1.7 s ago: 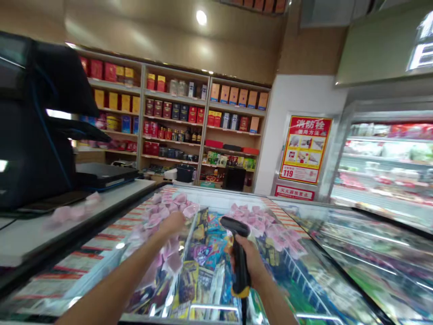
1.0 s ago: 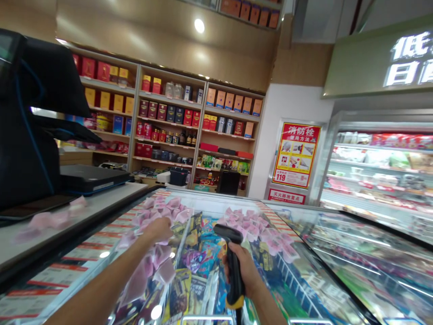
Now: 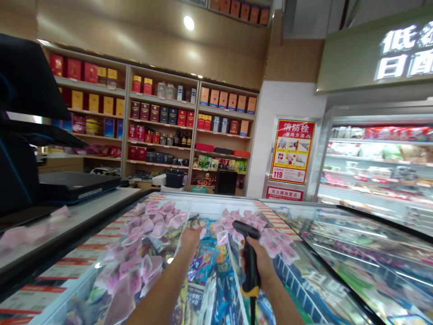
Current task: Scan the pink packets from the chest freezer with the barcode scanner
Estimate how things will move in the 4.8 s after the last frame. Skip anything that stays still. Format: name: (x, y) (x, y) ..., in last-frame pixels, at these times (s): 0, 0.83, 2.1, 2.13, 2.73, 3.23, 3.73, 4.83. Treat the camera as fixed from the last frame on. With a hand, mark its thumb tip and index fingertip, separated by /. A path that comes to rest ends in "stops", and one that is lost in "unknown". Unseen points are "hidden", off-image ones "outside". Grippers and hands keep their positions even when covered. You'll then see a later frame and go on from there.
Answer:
black and yellow barcode scanner: (250, 255) (239, 258) (227, 255) (227, 255) (225, 266) (250, 250) (238, 254) (225, 265)
small pink packet: hidden (178, 221) (179, 223) (181, 225) (194, 229) (212, 228) hidden hidden
small pink packet: hidden hidden hidden hidden hidden hidden (181, 219) (197, 222)
left hand: (201, 225)/(199, 231) (179, 248)/(180, 239) (179, 224)/(181, 224) (178, 221)/(182, 224) (191, 223)/(193, 229) (211, 233)/(209, 233) (181, 231)/(185, 224) (194, 221)/(197, 222)
right hand: (247, 236)/(243, 244) (237, 240)/(233, 250) unknown

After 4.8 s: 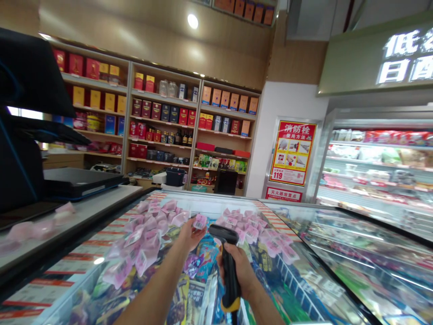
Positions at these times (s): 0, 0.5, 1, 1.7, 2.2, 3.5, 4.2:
black and yellow barcode scanner: (229, 264) (248, 246) (262, 245) (240, 253) (239, 254) (250, 248) (245, 253)
small pink packet: (200, 221) (207, 226) (215, 231) hidden hidden hidden hidden
small pink packet: hidden hidden hidden (166, 213) (174, 209) (205, 231) (211, 229)
right hand: (226, 242)/(220, 252) (245, 229)/(243, 237) (259, 230)/(258, 237) (237, 235)/(235, 243) (238, 235)/(233, 242) (248, 232)/(245, 238) (242, 235)/(239, 242)

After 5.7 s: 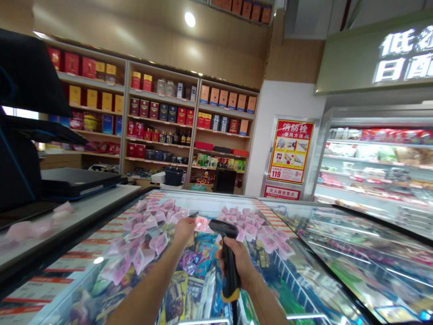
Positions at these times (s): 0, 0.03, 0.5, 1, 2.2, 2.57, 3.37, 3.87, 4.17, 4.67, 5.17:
black and yellow barcode scanner: (228, 256) (227, 256) (233, 249) (245, 247) (218, 261) (238, 246) (240, 249) (220, 258) (222, 258) (221, 262) (237, 245)
small pink packet: (201, 224) (201, 224) (202, 228) (212, 225) hidden hidden hidden hidden hidden hidden hidden
small pink packet: hidden hidden hidden hidden hidden hidden hidden (152, 253) (185, 226) (195, 223) (193, 224)
left hand: (197, 221)/(194, 223) (197, 221)/(195, 224) (196, 230)/(198, 229) (215, 236)/(218, 233) (191, 229)/(188, 229) (183, 233)/(185, 233) (202, 231)/(202, 218) (167, 239)/(163, 236) (183, 216)/(187, 224) (192, 216)/(195, 221) (197, 226)/(192, 223)
right hand: (226, 236)/(221, 245) (226, 236)/(221, 245) (231, 231)/(227, 238) (243, 230)/(239, 237) (214, 241)/(211, 250) (235, 231)/(232, 237) (237, 233)/(233, 240) (216, 239)/(210, 250) (219, 238)/(214, 247) (219, 242)/(214, 250) (234, 229)/(231, 236)

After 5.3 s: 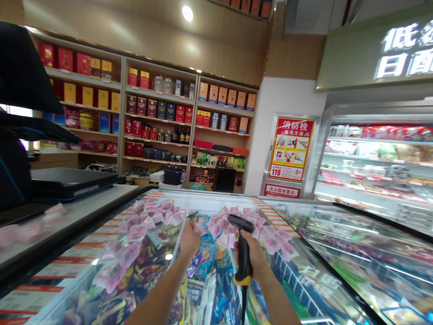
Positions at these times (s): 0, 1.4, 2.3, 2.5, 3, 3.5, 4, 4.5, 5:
black and yellow barcode scanner: (242, 246) (231, 253) (247, 250) (249, 248) (248, 248) (211, 258) (211, 262) (216, 261) (245, 249)
small pink packet: hidden (184, 223) (202, 230) (209, 231) (219, 230) hidden hidden hidden hidden
small pink packet: hidden hidden hidden hidden hidden hidden (153, 223) (184, 223) (205, 230)
left hand: (198, 231)/(196, 226) (180, 225)/(182, 225) (198, 237)/(203, 234) (209, 239)/(208, 229) (216, 239)/(217, 223) (141, 235)/(139, 226) (149, 232)/(150, 219) (182, 229)/(181, 211) (204, 237)/(202, 233)
right hand: (240, 229)/(237, 237) (229, 234)/(224, 242) (245, 230)/(241, 239) (247, 230)/(243, 239) (246, 230)/(242, 237) (209, 237)/(204, 249) (208, 239)/(201, 253) (214, 236)/(208, 247) (244, 230)/(240, 238)

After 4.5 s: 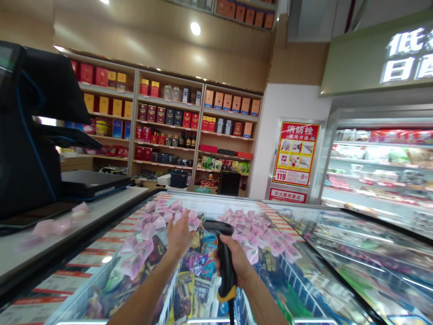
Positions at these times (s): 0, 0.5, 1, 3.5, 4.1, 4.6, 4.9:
black and yellow barcode scanner: (223, 256) (250, 247) (245, 253) (251, 247) (221, 262) (219, 262) (223, 257)
small pink packet: (193, 222) (212, 230) hidden hidden hidden hidden hidden
small pink packet: hidden hidden hidden (137, 267) (137, 268) (176, 231) (195, 224)
left hand: (191, 228)/(190, 211) (212, 236)/(209, 233) (201, 237)/(203, 229) (197, 229)/(195, 229) (141, 259)/(141, 257) (176, 230)/(178, 230) (191, 223)/(192, 225)
right hand: (221, 234)/(216, 244) (249, 229)/(245, 237) (244, 234)/(240, 244) (249, 231)/(248, 239) (218, 242)/(215, 251) (218, 241)/(212, 254) (221, 235)/(217, 245)

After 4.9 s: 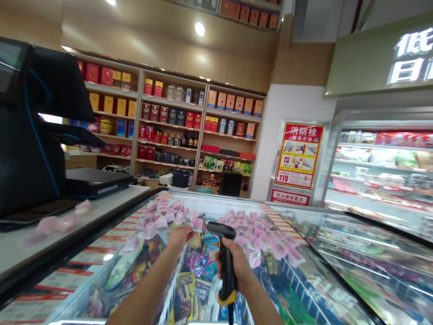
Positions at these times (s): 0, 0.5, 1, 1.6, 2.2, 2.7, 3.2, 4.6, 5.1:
black and yellow barcode scanner: (225, 259) (254, 247) (256, 248) (257, 242) (238, 242) (231, 243) (247, 240) (232, 249) (230, 251)
small pink packet: hidden (194, 213) (194, 213) (195, 212) (198, 215) (200, 220) (221, 223) hidden hidden
right hand: (224, 237)/(219, 247) (252, 230)/(248, 237) (255, 230)/(250, 237) (255, 226)/(250, 233) (237, 224)/(231, 232) (230, 225)/(225, 235) (245, 224)/(241, 231) (231, 230)/(226, 241) (229, 232)/(223, 246)

